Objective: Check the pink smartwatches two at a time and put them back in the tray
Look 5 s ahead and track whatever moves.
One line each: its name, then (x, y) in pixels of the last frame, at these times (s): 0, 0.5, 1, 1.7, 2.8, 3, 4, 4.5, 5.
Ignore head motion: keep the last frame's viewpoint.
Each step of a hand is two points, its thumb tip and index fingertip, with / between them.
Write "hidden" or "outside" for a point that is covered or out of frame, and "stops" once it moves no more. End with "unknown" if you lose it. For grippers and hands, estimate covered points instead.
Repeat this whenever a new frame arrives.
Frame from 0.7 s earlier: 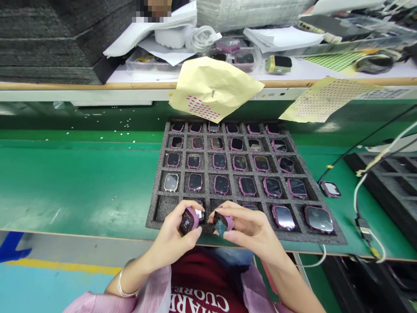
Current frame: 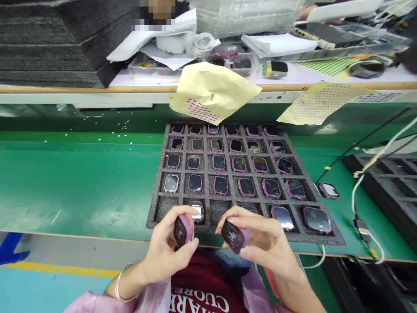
pink smartwatch: (184, 230) (187, 216) (192, 214) (194, 216) (180, 214) (171, 211) (180, 215) stops
pink smartwatch: (235, 236) (222, 219) (222, 213) (225, 215) (221, 218) stops
pink smartwatch: (251, 210) (251, 210) (251, 210) (251, 210) (251, 210) (251, 210) (303, 237) (333, 261) (335, 229)
pink smartwatch: (282, 217) (282, 217) (282, 217) (282, 217) (282, 217) (280, 217) (353, 229) (379, 256) (378, 224)
left hand: (196, 237)/(195, 214) (199, 224)/(194, 199) (192, 215)/(197, 194) (197, 220)/(201, 197) (188, 221)/(187, 195) (179, 220)/(176, 192) (264, 231)/(252, 218) (276, 228)/(258, 203) (290, 224)/(279, 208)
right hand: (244, 252)/(234, 220) (226, 228)/(219, 202) (225, 216)/(218, 191) (222, 213)/(217, 195) (259, 212)/(255, 196) (278, 219)/(273, 210) (316, 223)/(304, 221) (364, 242)/(311, 210) (353, 215)/(328, 204)

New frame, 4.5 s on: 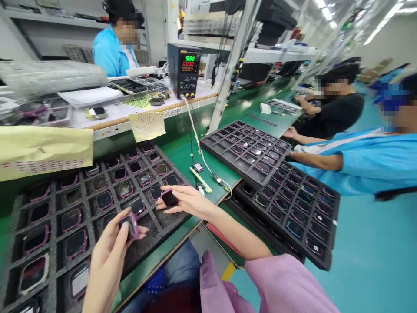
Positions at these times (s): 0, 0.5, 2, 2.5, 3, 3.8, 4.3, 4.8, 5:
pink smartwatch: (129, 226) (146, 210) (145, 224) hidden hidden (141, 208) (145, 210) (141, 212) (140, 215)
pink smartwatch: (169, 198) (162, 182) (170, 183) (176, 188) (171, 183) (158, 186) (160, 187) (156, 188) (156, 190)
left hand: (134, 221)/(132, 209) (155, 207)/(150, 200) (156, 217)/(147, 211) unknown
right hand: (174, 192)/(161, 189) (168, 180)/(160, 181) (176, 194)/(166, 192) (180, 202)/(168, 196) (174, 194)/(170, 188) (165, 188)/(156, 182) (165, 193)/(158, 185) (165, 190)/(155, 183) (165, 195)/(157, 188)

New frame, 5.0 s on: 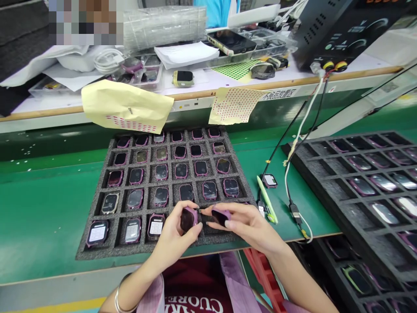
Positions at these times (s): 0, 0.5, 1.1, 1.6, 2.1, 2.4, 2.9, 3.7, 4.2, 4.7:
left hand: (201, 222)/(197, 207) (199, 223)/(198, 204) (199, 224)/(197, 208) (198, 224)/(196, 208) (199, 224)/(196, 208) (197, 223)/(194, 207) (191, 219)/(193, 199) (196, 223)/(195, 204) (196, 229)/(197, 216) (196, 229)/(196, 211)
right hand: (227, 222)/(218, 204) (228, 221)/(218, 204) (226, 219)/(215, 201) (228, 221)/(217, 203) (226, 220)/(216, 202) (230, 222)/(219, 204) (226, 212)/(214, 195) (222, 216)/(214, 192) (225, 230)/(218, 213) (226, 224)/(215, 203)

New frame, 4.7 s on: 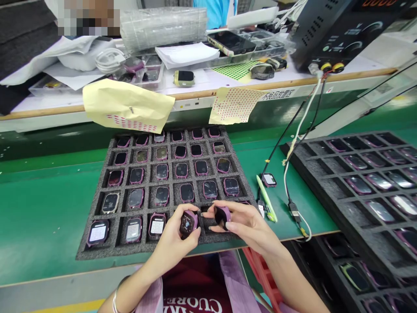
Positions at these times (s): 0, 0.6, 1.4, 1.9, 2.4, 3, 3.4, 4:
pink smartwatch: (222, 217) (224, 218) (226, 226) (230, 230) (223, 221) (224, 213) stops
right hand: (228, 222)/(217, 202) (228, 226)/(221, 206) (244, 251)/(220, 218) (253, 263)/(225, 222) (239, 242)/(218, 209) (225, 218)/(214, 189) (224, 216)/(215, 189) (219, 225)/(216, 188)

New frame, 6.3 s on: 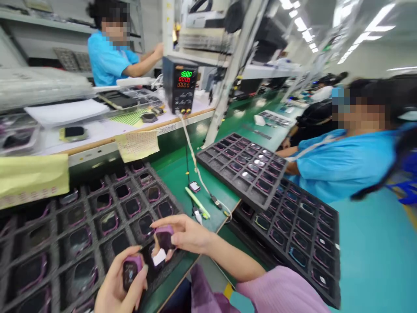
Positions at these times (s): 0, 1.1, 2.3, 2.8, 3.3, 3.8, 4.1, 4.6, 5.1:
pink smartwatch: (133, 271) (138, 266) (133, 266) (130, 268) (132, 260) (135, 263) stops
pink smartwatch: (164, 237) (153, 237) (155, 237) (153, 236) (152, 234) (157, 233) (158, 234) (157, 234) (169, 228)
left hand: (149, 262)/(138, 247) (140, 264)/(138, 246) (136, 266)/(134, 248) (135, 264)/(131, 249) (134, 264)/(128, 240) (130, 265)/(131, 241) (131, 266)/(132, 242) (131, 262)/(133, 243) (130, 262)/(133, 244)
right hand: (175, 241)/(151, 226) (155, 241)/(143, 226) (155, 240)/(145, 226) (155, 240)/(145, 226) (153, 234)/(144, 222) (155, 239)/(148, 223) (154, 238)/(150, 225) (152, 242)/(150, 226) (167, 238)/(157, 221)

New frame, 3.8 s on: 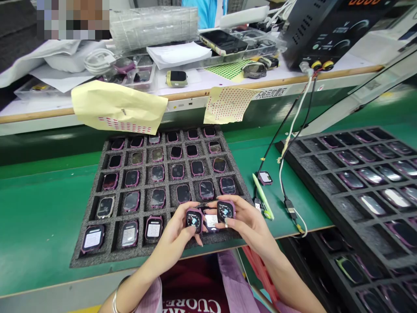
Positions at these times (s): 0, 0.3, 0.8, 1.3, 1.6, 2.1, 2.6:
pink smartwatch: (225, 211) (226, 213) (228, 214) (237, 213) stops
pink smartwatch: (227, 185) (227, 185) (227, 185) (227, 185) (227, 185) (226, 187) (229, 170)
left hand: (196, 223)/(199, 203) (196, 223)/(199, 204) (198, 222)/(201, 206) (198, 222)/(201, 207) (203, 236)/(196, 203) (206, 233)/(190, 202) (113, 198)/(108, 196)
right hand: (225, 217)/(220, 198) (224, 216)/(220, 200) (225, 220)/(222, 202) (232, 221)/(226, 200) (240, 201)/(232, 191) (220, 184)/(224, 179) (218, 168)/(217, 160)

